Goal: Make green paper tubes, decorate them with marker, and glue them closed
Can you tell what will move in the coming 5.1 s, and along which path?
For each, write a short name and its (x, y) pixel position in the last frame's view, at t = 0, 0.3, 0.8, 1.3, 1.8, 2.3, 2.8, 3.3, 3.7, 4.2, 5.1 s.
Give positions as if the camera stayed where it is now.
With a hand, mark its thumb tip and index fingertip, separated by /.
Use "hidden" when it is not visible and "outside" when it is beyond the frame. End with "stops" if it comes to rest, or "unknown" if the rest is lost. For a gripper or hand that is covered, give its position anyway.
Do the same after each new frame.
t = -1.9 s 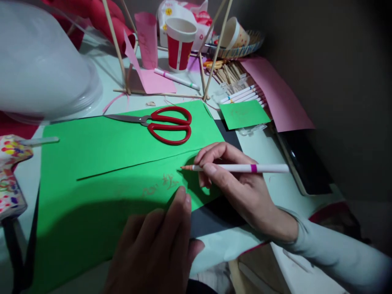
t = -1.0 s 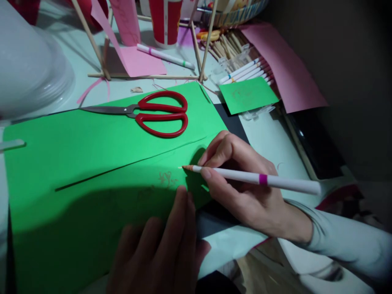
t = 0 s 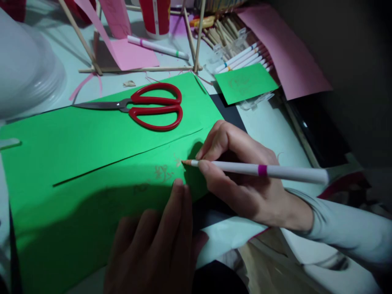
white marker with purple band: (250, 169) (254, 173) (268, 137) (264, 164) (264, 150) (252, 162) (261, 166) (249, 161) (272, 169) (259, 163) (259, 155)
green paper strip with orange writing: (119, 204) (120, 202) (121, 203) (124, 202) (127, 199) (126, 199) (125, 200) (126, 200) (129, 197) (128, 198) (166, 194)
left hand: (193, 225)/(186, 190) (193, 225)/(187, 190) (193, 224)/(187, 190) (188, 219)/(194, 189) (187, 216)/(191, 188) (189, 221)/(192, 190) (190, 223)/(192, 190) (189, 224)/(192, 190) (190, 229)/(203, 192) (188, 228)/(197, 190) (93, 210)/(107, 177)
right hand: (194, 170)/(216, 176) (191, 174)/(215, 178) (221, 138)/(236, 145) (218, 156)/(232, 163) (227, 149)/(237, 148) (211, 158)/(225, 164) (215, 163)/(229, 169) (214, 159)/(227, 162) (222, 162)/(241, 168) (217, 154)/(233, 159) (248, 150)/(227, 158)

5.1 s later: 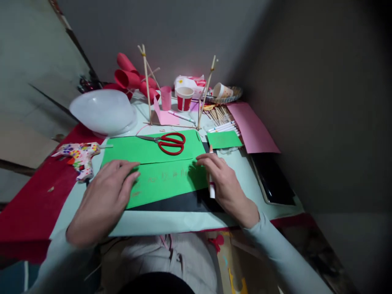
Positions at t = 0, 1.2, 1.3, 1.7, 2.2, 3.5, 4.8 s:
white marker with purple band: (211, 173) (212, 141) (214, 140) (208, 144) (213, 149) stops
green paper strip with orange writing: (164, 180) (166, 178) (166, 179) (161, 181) (161, 181) (175, 134) (180, 136)
left hand: (137, 175)/(142, 168) (157, 170)/(152, 169) (157, 170)/(153, 168) (155, 168)/(152, 168) (153, 165)/(154, 166) (137, 119)/(127, 121) (147, 123)/(136, 123)
right hand: (208, 171)/(196, 171) (204, 153)/(203, 155) (205, 152)/(203, 154) (194, 163)/(194, 159) (194, 170)/(194, 165) (216, 121)/(216, 124) (216, 124)/(217, 127)

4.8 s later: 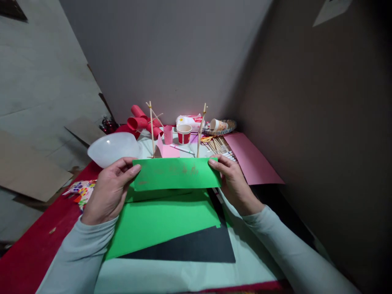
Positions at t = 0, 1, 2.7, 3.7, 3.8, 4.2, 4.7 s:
green paper strip with orange writing: (176, 173) (159, 193) (177, 187) (162, 187) (158, 187) (164, 194) (162, 193)
left hand: (147, 165)/(139, 162) (167, 176)/(159, 170) (165, 198)/(178, 207) (156, 196)/(148, 197) (151, 197)/(143, 196) (147, 202)/(146, 203) (150, 197)/(148, 200)
right hand: (209, 162)/(212, 163) (158, 235)/(153, 230) (181, 198)/(187, 190) (179, 205)/(185, 185) (174, 204)/(180, 186) (170, 209)/(175, 215) (169, 204)/(181, 216)

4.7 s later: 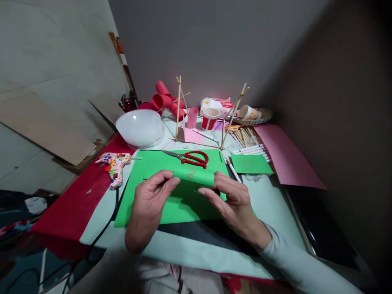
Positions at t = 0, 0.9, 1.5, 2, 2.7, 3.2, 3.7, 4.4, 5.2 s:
green paper strip with orange writing: (193, 176) (194, 183) (190, 191) (192, 195) (196, 197) (198, 175) (198, 173) (200, 178) (201, 178)
left hand: (180, 179)/(178, 182) (175, 189)/(174, 191) (171, 192)/(171, 184) unknown
right hand: (201, 189)/(211, 202) (210, 198)/(205, 204) (215, 211)/(214, 218) (217, 215)/(217, 221) (229, 199)/(213, 192) (209, 186)/(204, 193) (205, 191)/(202, 190) (203, 192)/(209, 197) (205, 185)/(214, 197)

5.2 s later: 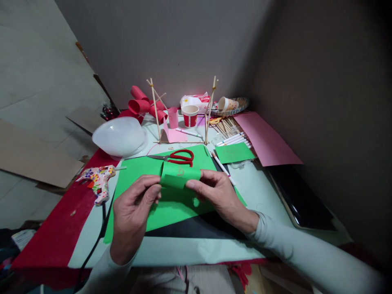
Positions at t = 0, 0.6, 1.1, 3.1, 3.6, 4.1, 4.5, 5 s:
green paper strip with orange writing: (180, 176) (177, 179) (176, 184) hidden (143, 198) (172, 172) (152, 179) (170, 175)
yellow glue gun: hidden hidden hidden (87, 183) (88, 193) (88, 193) (88, 193) (91, 192)
left hand: (161, 184)/(164, 187) (161, 182)/(160, 186) (158, 182)/(159, 198) unknown
right hand: (182, 183)/(196, 193) (181, 194)/(196, 209) (180, 198)/(197, 212) (89, 204)/(84, 193) (150, 182)/(145, 172) (174, 184)/(172, 185) (164, 184)/(162, 186) (177, 176)/(177, 177)

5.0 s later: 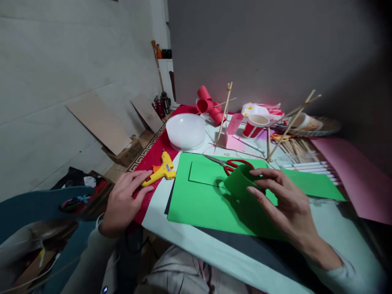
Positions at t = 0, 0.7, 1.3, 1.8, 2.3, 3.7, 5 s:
green paper strip with orange writing: (241, 183) (237, 181) (241, 182) (265, 178) (265, 182) (253, 198) (269, 213)
left hand: (149, 181)/(152, 173) (146, 192)/(153, 181) (182, 192)/(181, 182) (268, 194)/(246, 186) (264, 198)/(241, 186) (237, 204)/(228, 200) unknown
right hand: (250, 188)/(251, 188) (244, 190)/(243, 190) (252, 183)/(255, 186) (276, 185)/(283, 190) (294, 200)/(294, 200) (301, 222)/(278, 213) (286, 202)/(280, 206)

